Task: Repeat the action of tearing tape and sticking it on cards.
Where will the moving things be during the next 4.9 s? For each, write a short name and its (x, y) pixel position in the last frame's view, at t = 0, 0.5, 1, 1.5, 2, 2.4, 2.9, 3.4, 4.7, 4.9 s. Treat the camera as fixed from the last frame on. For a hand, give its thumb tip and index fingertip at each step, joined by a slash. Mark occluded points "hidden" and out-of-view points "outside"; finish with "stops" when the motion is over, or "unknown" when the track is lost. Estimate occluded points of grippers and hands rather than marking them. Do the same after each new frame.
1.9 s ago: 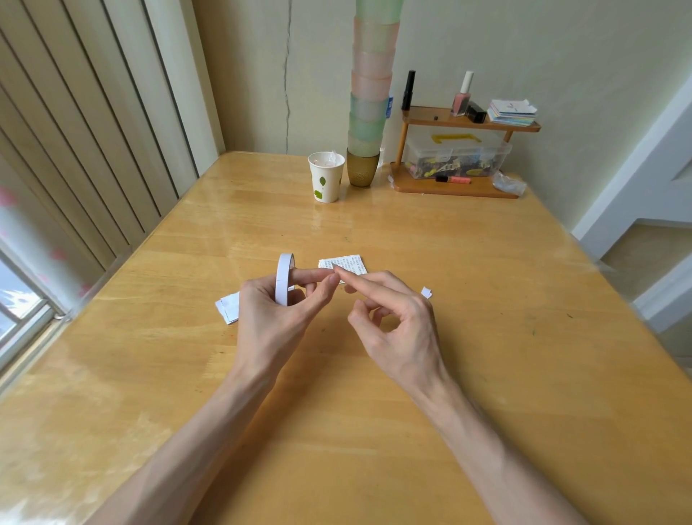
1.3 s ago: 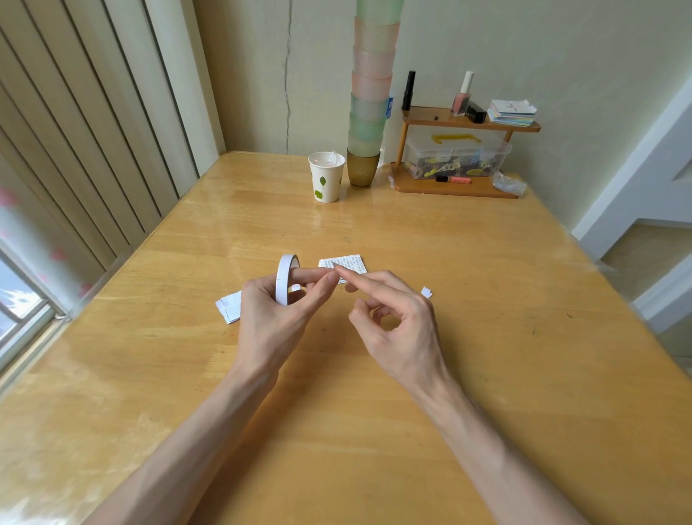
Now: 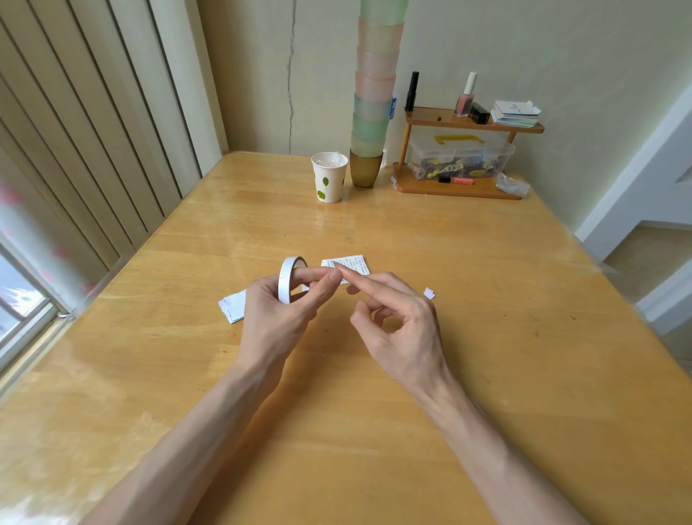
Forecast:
small piece of white tape: (342, 276) (341, 274) (340, 272) (340, 272) (341, 273) (341, 273) (340, 275) (342, 275) (354, 297) (356, 295)
right hand: (361, 308)/(341, 268) (362, 308)/(341, 265) (361, 308)/(341, 264) (361, 308)/(343, 264) (360, 307)/(343, 264) (361, 305)/(343, 266) (358, 306)/(342, 271) (360, 304)/(345, 271) (363, 291)/(357, 300) (367, 294)/(360, 299)

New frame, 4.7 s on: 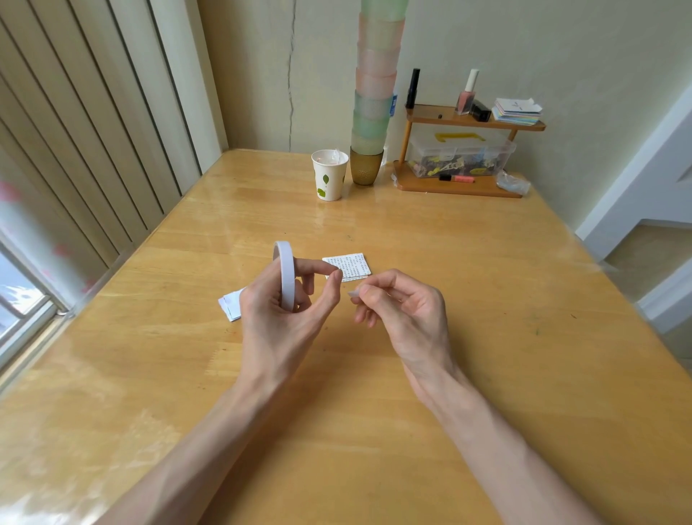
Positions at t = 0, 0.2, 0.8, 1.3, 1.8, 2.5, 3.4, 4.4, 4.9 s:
small piece of white tape: (355, 294) (356, 293) hidden hidden hidden (357, 288) (355, 280) (345, 272) (344, 270)
right hand: (363, 288)/(357, 298) (367, 292)/(360, 297) (373, 289)/(365, 294) (372, 292)/(364, 295) (367, 292)/(362, 296) (363, 289)/(360, 291) (364, 290)/(353, 285) (363, 295)/(344, 263) (364, 294)/(347, 261)

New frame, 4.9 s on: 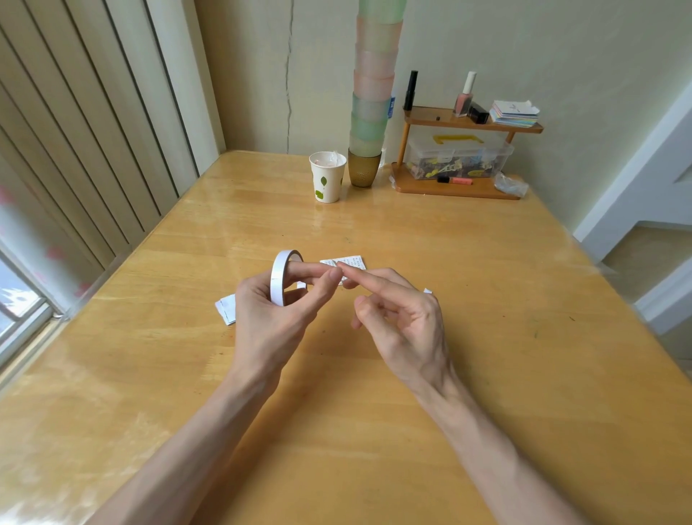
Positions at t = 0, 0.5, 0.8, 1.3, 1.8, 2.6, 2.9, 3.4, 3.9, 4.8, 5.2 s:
left hand: (335, 270)/(336, 280) (332, 269)/(335, 276) (333, 269)/(333, 275) (330, 270)/(332, 273) (335, 279)/(332, 277) (332, 289)/(327, 293) (334, 289)/(327, 296) (340, 278)/(335, 286) (336, 285)/(329, 294) (339, 278)/(334, 289) (347, 285)/(338, 290)
right hand: (361, 297)/(344, 264) (359, 301)/(343, 265) (359, 301)/(341, 264) (357, 304)/(339, 263) (366, 304)/(342, 274) (354, 316)/(333, 271) (363, 309)/(341, 275) (360, 306)/(341, 271) (355, 315)/(333, 275) (367, 296)/(344, 280) (358, 289)/(352, 284)

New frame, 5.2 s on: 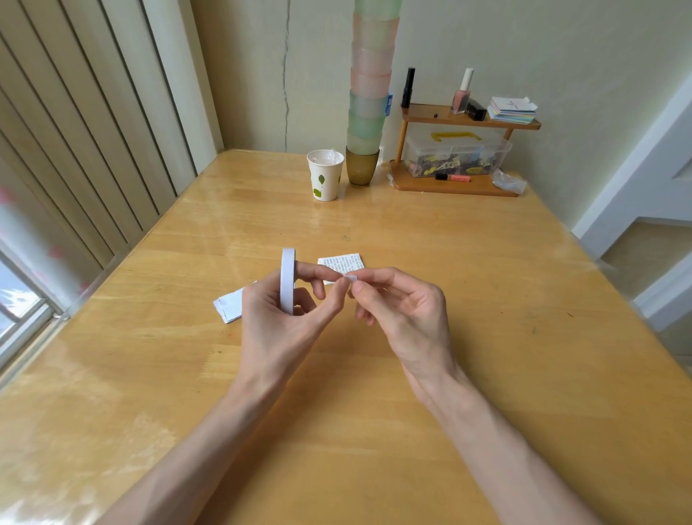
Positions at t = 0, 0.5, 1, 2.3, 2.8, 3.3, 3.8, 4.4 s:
small piece of white tape: (350, 278) (341, 274) (339, 273) (327, 272) (344, 263) (332, 274) (328, 279) (339, 280)
left hand: (344, 282)/(335, 287) (342, 281)/(331, 281) (331, 276)/(323, 277) (329, 284)/(322, 289) (326, 275)/(323, 288) (331, 277)/(330, 280) (328, 285)/(327, 297) (337, 282)/(338, 292)
right hand: (356, 286)/(349, 282) (363, 293)/(342, 277) (368, 293)/(341, 290) (356, 299)/(329, 273) (374, 282)/(342, 270) (351, 308)/(332, 267) (350, 307)/(330, 275) (367, 289)/(341, 283)

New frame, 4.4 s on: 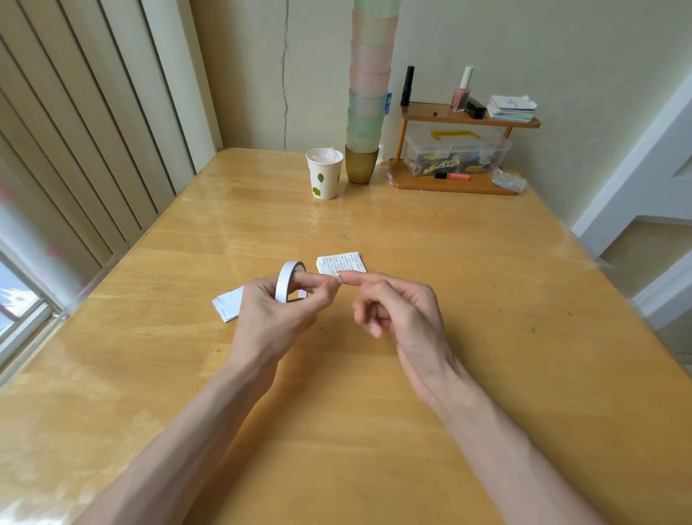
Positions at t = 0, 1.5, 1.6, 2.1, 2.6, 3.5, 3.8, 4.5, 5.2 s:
white tape roll: (285, 281) (288, 279) (289, 279) (284, 276) (291, 279) (286, 278) (295, 279) (307, 288) (298, 281)
small piece of white tape: (338, 278) (338, 276) (339, 275) (361, 272) (354, 278) (342, 261) (353, 267) (359, 271) (361, 277)
left hand: (336, 281)/(337, 290) (340, 280)/(338, 290) (340, 280)/(339, 290) (338, 277)/(336, 288) (343, 274)/(345, 278) (329, 261)/(340, 274) (320, 263)/(340, 283) (337, 271)/(362, 281) (327, 267)/(331, 304)
right hand: (366, 288)/(340, 282) (368, 283)/(339, 284) (369, 281)/(339, 284) (374, 274)/(358, 277) (370, 277)/(350, 285) (356, 283)/(355, 269) (359, 276)/(363, 280) (362, 283)/(359, 283) (366, 286)/(368, 288)

